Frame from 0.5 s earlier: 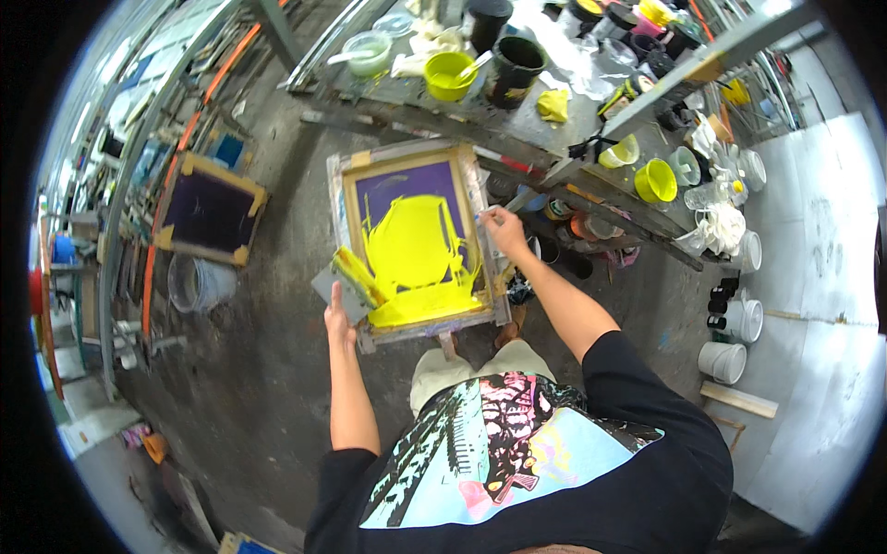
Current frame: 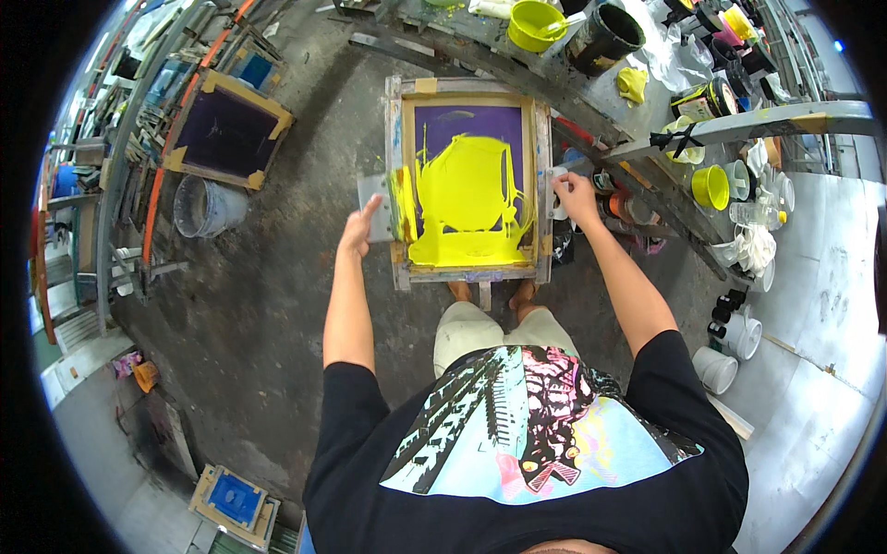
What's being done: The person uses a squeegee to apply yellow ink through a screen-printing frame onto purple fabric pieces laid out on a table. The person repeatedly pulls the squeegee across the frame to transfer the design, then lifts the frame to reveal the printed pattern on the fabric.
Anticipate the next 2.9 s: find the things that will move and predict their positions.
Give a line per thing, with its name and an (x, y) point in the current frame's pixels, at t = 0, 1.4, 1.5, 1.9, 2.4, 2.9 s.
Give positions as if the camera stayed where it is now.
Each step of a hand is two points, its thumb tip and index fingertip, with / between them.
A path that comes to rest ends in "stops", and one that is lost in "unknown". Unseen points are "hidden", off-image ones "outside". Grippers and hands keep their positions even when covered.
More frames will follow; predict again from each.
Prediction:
yellow ink cup: (535, 26) (534, 11) (535, 11) (528, 7) (529, 23) (528, 127)
ink-covered plastic spoon: (561, 24) (543, 16) (541, 17) (518, 12) (524, 20) (516, 156)
left hand: (379, 196)/(383, 206) (523, 55)/(483, 31) (528, 50)/(485, 27) (527, 40)/(480, 23) (498, 66)/(470, 33) (449, 166)/(442, 113)
right hand: (553, 184)/(559, 184) (564, 0)/outside outside outside (555, 26)/(561, 25) (553, 176)/(541, 159)

